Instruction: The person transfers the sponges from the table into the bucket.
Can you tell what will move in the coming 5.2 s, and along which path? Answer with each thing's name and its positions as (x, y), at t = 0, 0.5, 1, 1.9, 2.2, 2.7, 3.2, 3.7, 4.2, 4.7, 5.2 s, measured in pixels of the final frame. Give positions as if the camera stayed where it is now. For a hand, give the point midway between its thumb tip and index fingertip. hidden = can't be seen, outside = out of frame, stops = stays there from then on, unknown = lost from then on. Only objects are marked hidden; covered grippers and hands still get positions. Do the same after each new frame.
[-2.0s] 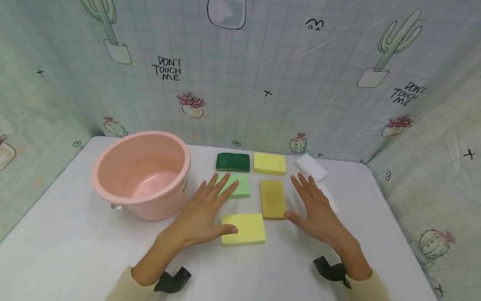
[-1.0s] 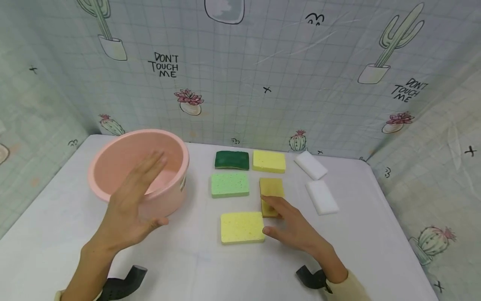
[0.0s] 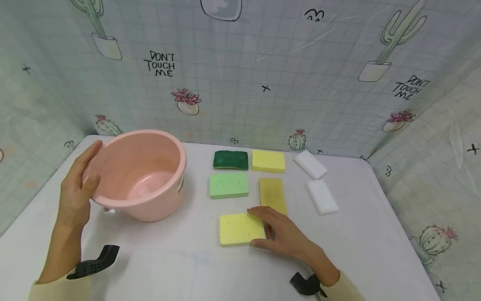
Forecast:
large bright yellow porous sponge: (242, 229) (240, 229) (240, 229) (236, 230) (234, 230) (233, 231) (233, 228) (231, 199) (216, 180) (185, 166) (158, 154)
right hand: (248, 230) (247, 232) (249, 233) (247, 234) (246, 234) (245, 235) (245, 232) (245, 206) (231, 188) (202, 173) (177, 161)

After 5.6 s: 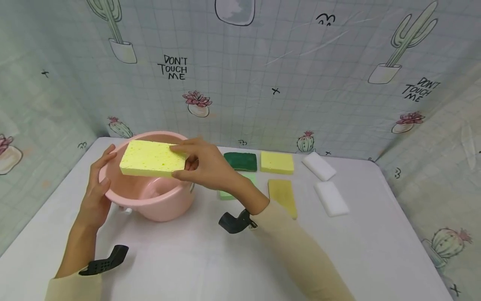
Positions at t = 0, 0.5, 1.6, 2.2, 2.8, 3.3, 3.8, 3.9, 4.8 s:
large bright yellow porous sponge: (153, 159) (146, 165) (142, 173) (161, 192) stops
right hand: (170, 163) (159, 164) (148, 166) (150, 163) (169, 155) (201, 161) (227, 168) (232, 170) (243, 186)

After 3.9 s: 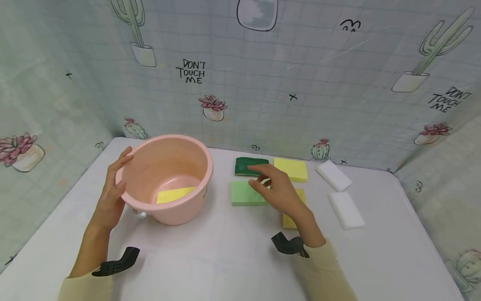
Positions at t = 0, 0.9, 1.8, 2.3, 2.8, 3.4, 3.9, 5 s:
light green sponge: (248, 194) (248, 194) (248, 193) (249, 192) (250, 182) (249, 169) (229, 158) (175, 162)
right hand: (246, 176) (256, 192) (258, 199) (259, 198) (260, 190) (263, 178) (242, 168) (189, 166)

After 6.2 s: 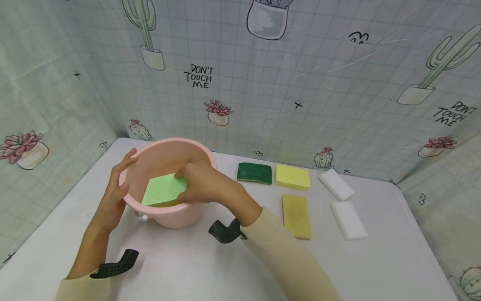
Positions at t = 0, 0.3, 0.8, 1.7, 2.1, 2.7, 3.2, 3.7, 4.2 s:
right hand: (175, 188) (175, 188) (170, 189) (189, 169) (218, 171) (255, 180) (265, 180) (288, 175) (294, 178)

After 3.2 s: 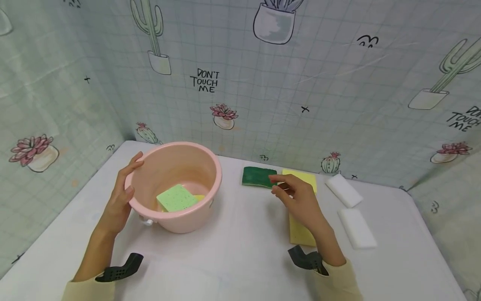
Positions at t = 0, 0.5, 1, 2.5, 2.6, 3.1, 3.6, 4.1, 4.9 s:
mustard yellow sponge: (301, 228) (301, 228) (301, 228) (301, 228) (301, 228) (298, 224) (296, 223) (288, 217) (249, 205)
right hand: (271, 185) (294, 179) (300, 183) (302, 227) (302, 227) (301, 228) (301, 230) (293, 220) (266, 202)

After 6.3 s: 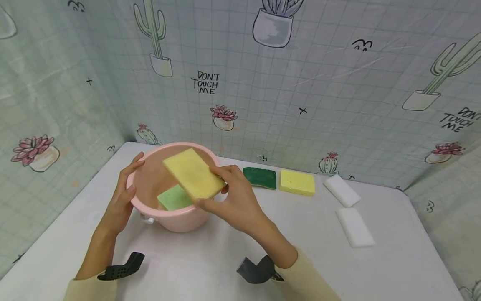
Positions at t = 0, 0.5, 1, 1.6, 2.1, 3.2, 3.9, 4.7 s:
mustard yellow sponge: (195, 175) (179, 172) (171, 179) (166, 184) (166, 183) (176, 194) stops
right hand: (202, 185) (187, 180) (178, 186) (173, 192) (170, 191) (172, 182) (225, 176) (257, 173)

